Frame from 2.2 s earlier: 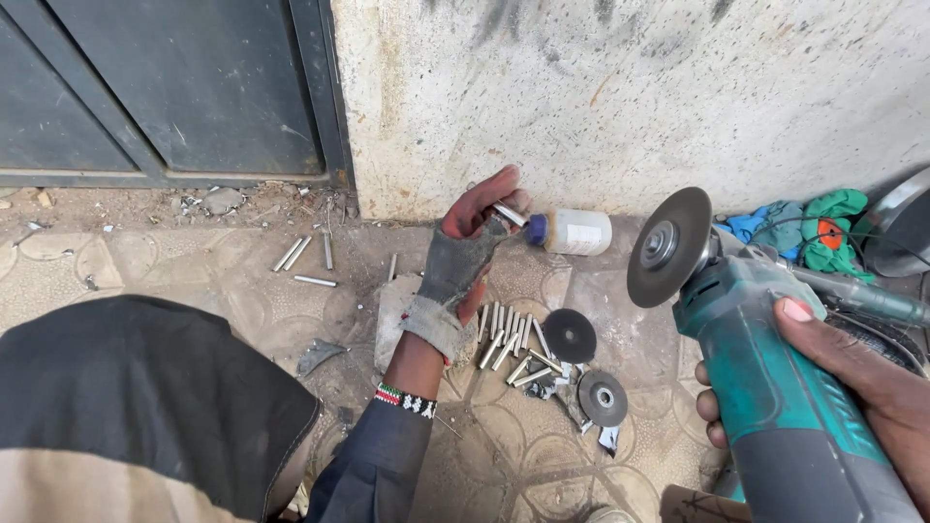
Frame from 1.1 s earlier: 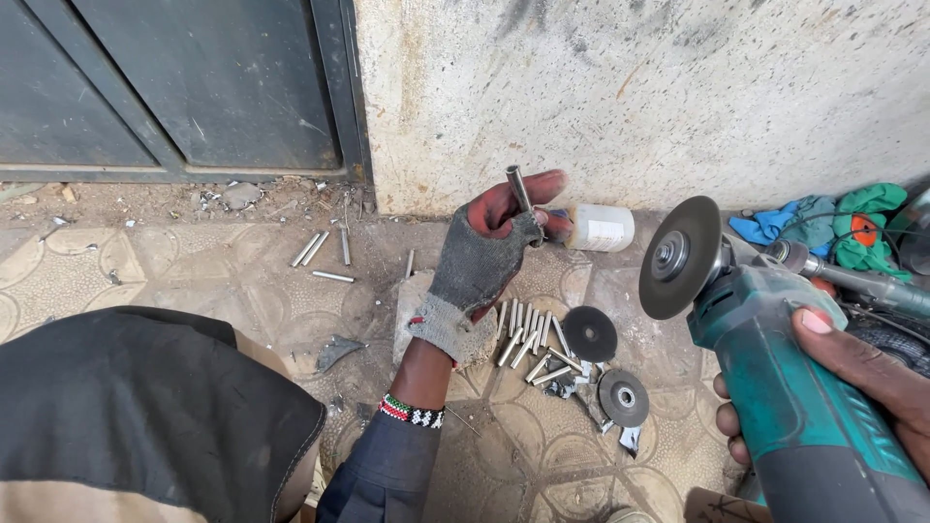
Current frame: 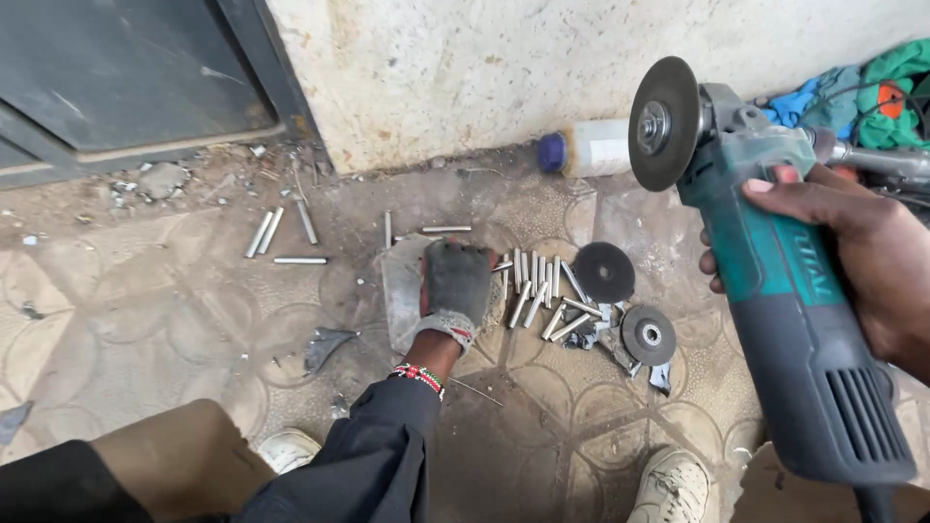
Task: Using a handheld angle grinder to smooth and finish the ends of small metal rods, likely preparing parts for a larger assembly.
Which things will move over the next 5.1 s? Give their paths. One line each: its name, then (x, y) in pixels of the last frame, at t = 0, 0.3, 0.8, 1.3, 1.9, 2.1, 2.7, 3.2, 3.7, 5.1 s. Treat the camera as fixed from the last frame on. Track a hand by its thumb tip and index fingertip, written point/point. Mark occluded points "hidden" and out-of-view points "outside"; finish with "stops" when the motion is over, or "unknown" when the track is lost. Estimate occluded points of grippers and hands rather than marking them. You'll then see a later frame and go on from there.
teal and black angle grinder: (773, 269) (745, 307) (666, 326) (647, 389) (628, 357) (616, 359) (630, 330) (624, 332) (618, 343) (586, 331)
left hand: (472, 271)/(483, 261) (485, 281)/(484, 267) (482, 282)/(493, 260) (494, 260)/(500, 258) (481, 275)/(497, 244) (477, 270)/(494, 250) (476, 280)/(482, 267) (470, 275)/(494, 260) (467, 276)/(490, 262) (488, 257)/(495, 257)
right hand: (746, 187)/(749, 176) (707, 236)/(701, 233) (644, 260)/(634, 256) (616, 338)/(619, 340) (593, 310)/(598, 318) (584, 311)/(589, 319) (581, 281)/(599, 269) (580, 256)/(573, 272) (598, 286)/(589, 333) (555, 278)/(562, 296)

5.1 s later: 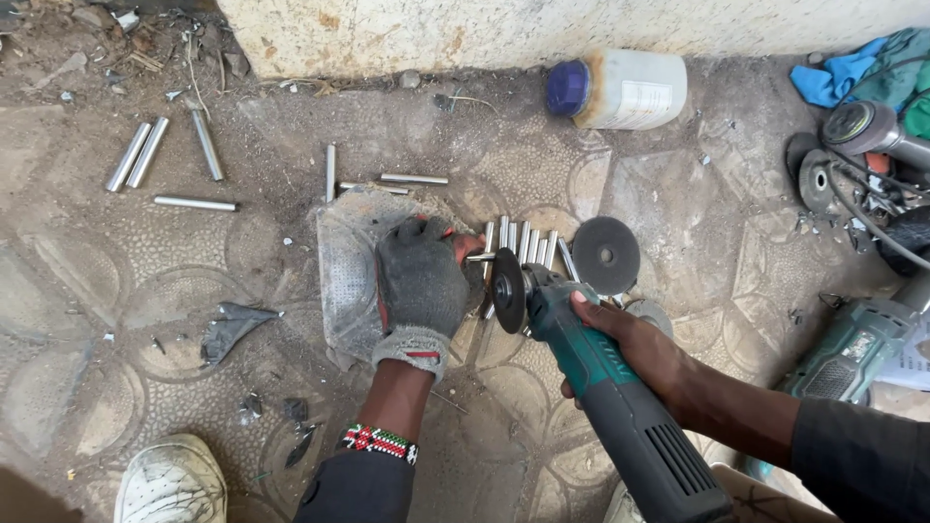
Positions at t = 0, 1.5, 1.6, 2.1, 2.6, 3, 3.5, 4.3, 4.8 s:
teal and black angle grinder: (599, 378) (593, 355) (586, 349) (676, 332) (708, 356) (710, 362) (711, 374) (642, 371) (611, 375)
short silver metal rod: (480, 257) (476, 259) (477, 258) (521, 249) (541, 255) stops
short silver metal rod: (414, 179) (414, 179) (414, 179) (414, 179) (414, 179) (438, 182) (474, 195) (485, 266) (479, 267)
left hand: (470, 247)/(479, 248) (486, 268)/(480, 249) (482, 259)/(484, 250) (488, 260)/(511, 231) (501, 196)/(517, 169) (407, 179)/(423, 172) (447, 192)/(461, 181) (484, 276)/(489, 254) (492, 263)/(491, 237)
right hand: (569, 302)/(566, 313) (558, 287)/(552, 312) (553, 283)/(547, 311) (678, 266)/(646, 303) (707, 284)/(680, 311) (705, 287)/(684, 312) (697, 297)/(669, 308) (613, 297)/(615, 286) (581, 297)/(576, 300)

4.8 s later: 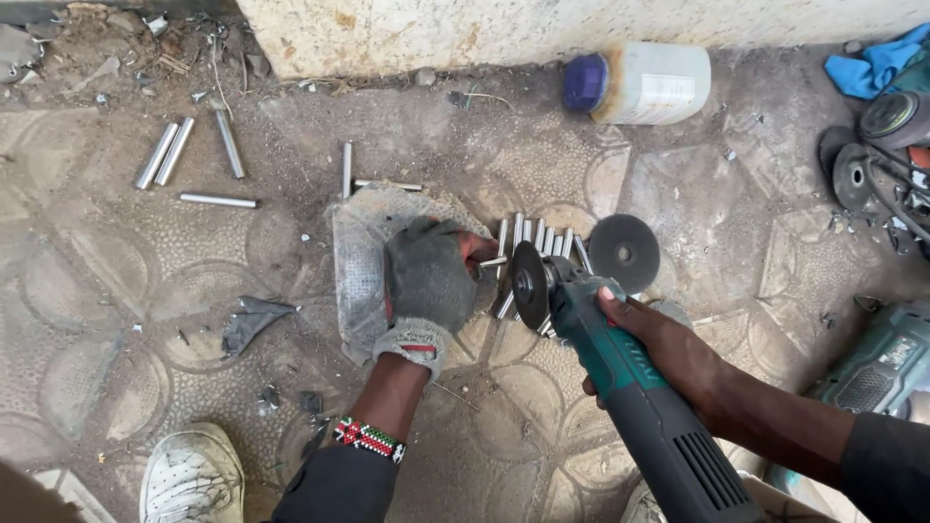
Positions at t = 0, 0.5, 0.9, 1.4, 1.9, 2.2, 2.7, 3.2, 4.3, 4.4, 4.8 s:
teal and black angle grinder: (625, 375) (620, 380) (620, 383) (622, 377) (618, 365) (627, 368) (628, 340) (648, 383) (630, 383) (630, 382) (636, 363)
left hand: (504, 259)/(503, 233) (491, 267)/(499, 245) (487, 283)/(501, 250) (480, 283)/(491, 251) (484, 278)/(489, 258) (483, 272)/(484, 261) (478, 255)/(489, 260) (463, 274)/(488, 265) (491, 279)/(495, 250) stops
right hand: (593, 294)/(590, 297) (583, 305)/(583, 311) (594, 296)/(578, 343) (594, 291)/(572, 343) (596, 283)/(571, 333) (596, 281)/(573, 335) (591, 265)/(582, 302) (623, 291)/(592, 335) (601, 299)/(581, 341) (599, 298)/(580, 337) (603, 273)/(578, 323)

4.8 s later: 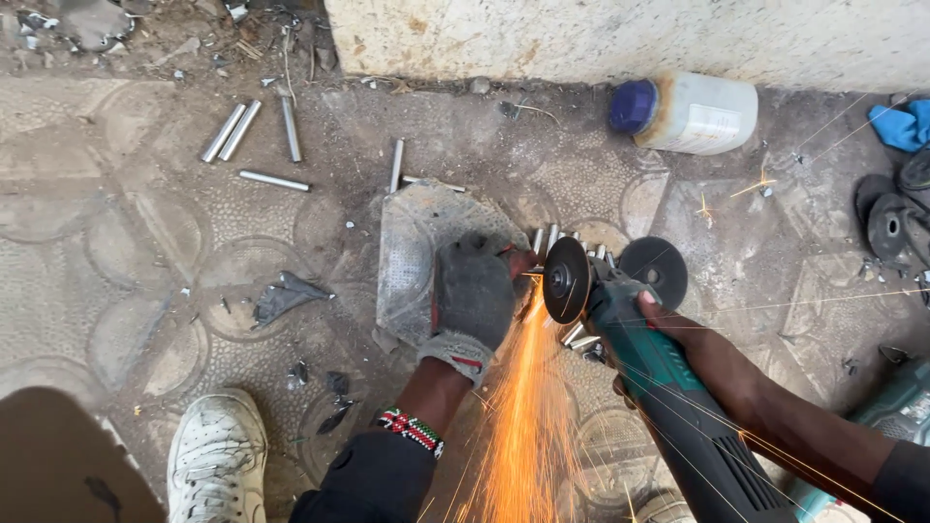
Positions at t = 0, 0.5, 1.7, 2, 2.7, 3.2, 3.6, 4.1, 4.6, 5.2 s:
teal and black angle grinder: (666, 381) (649, 389) (688, 395) (668, 398) (646, 390) (652, 381) (646, 372) (647, 385) (651, 368) (644, 376)
left hand: (520, 285)/(539, 260) (520, 283)/(536, 253) (500, 273)/(524, 262) (493, 275)/(527, 259) (503, 269)/(530, 256) (525, 282)/(519, 275) (508, 275)/(525, 266) (517, 282)/(525, 263) (504, 273)/(529, 259) (517, 281)/(531, 257)
right hand: (641, 290)/(610, 336) (626, 304)/(599, 358) (676, 313)/(639, 357) (654, 320)/(623, 327) (629, 311)/(605, 350) (635, 304)/(599, 347) (627, 293)/(600, 341) (632, 307)/(605, 355) (631, 286)/(601, 319) (623, 293)/(595, 333)

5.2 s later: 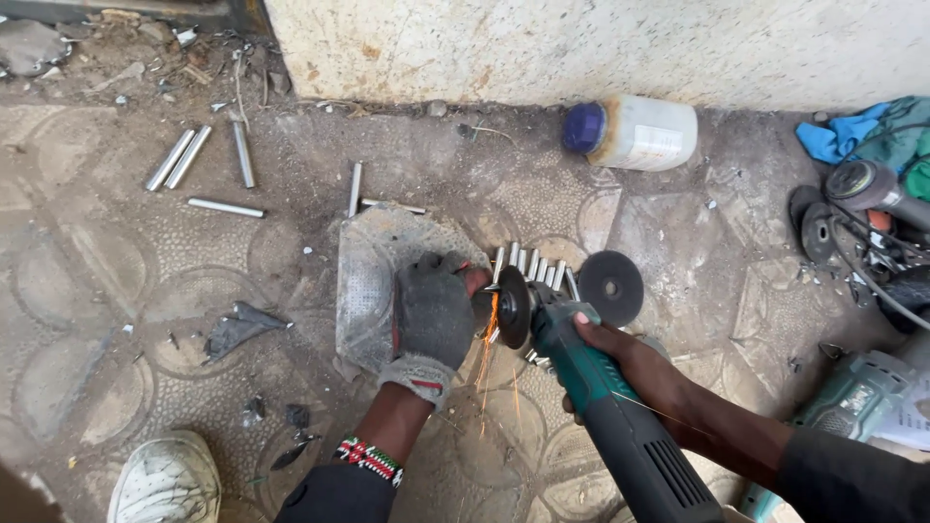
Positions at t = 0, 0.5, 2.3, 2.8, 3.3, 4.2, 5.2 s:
teal and black angle grinder: (602, 395) (611, 390) (653, 433) (646, 427) (640, 425) (641, 416) (623, 420)
left hand: (478, 304)/(491, 279) (506, 276)/(473, 276) (424, 261)/(436, 253) (410, 262)/(429, 249) (460, 281)/(474, 275) (481, 274)/(475, 277) (463, 284)/(483, 266)
right hand: (578, 314)/(554, 354) (572, 327)/(562, 333) (629, 360)/(608, 352) (620, 354)/(597, 346) (612, 360)/(594, 349) (613, 354)/(593, 350) (596, 356)/(578, 369)

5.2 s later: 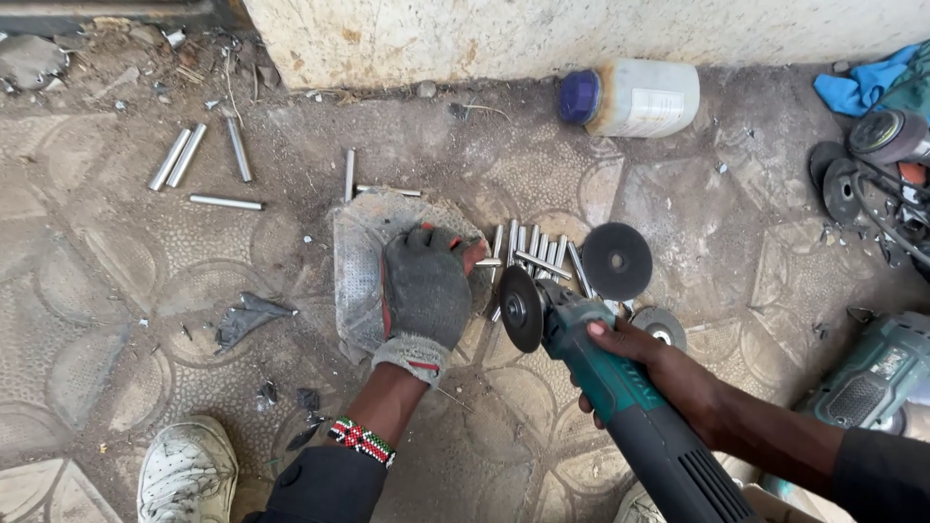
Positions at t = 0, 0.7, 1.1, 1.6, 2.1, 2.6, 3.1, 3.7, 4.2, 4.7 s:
teal and black angle grinder: (622, 392) (614, 378) (612, 381) (611, 379) (608, 377) (608, 376) (607, 375) (609, 374) (608, 368) (606, 364)
left hand: (459, 265)/(478, 246) (483, 256)/(461, 257) (476, 257)/(461, 260) (480, 253)/(458, 260) (480, 255)/(467, 255) (480, 249)/(461, 263) (478, 254)/(466, 260) (470, 263)/(478, 251) (462, 275)/(472, 271) (470, 258)/(468, 270)
right hand: (591, 328)/(576, 343) (583, 306)/(589, 307) (588, 299)/(573, 330) (582, 299)/(566, 320) (582, 298)/(564, 327) (582, 296)/(565, 336) (582, 295)/(563, 339) (584, 295)/(565, 342) (581, 293)/(562, 341) (577, 290)/(562, 323)

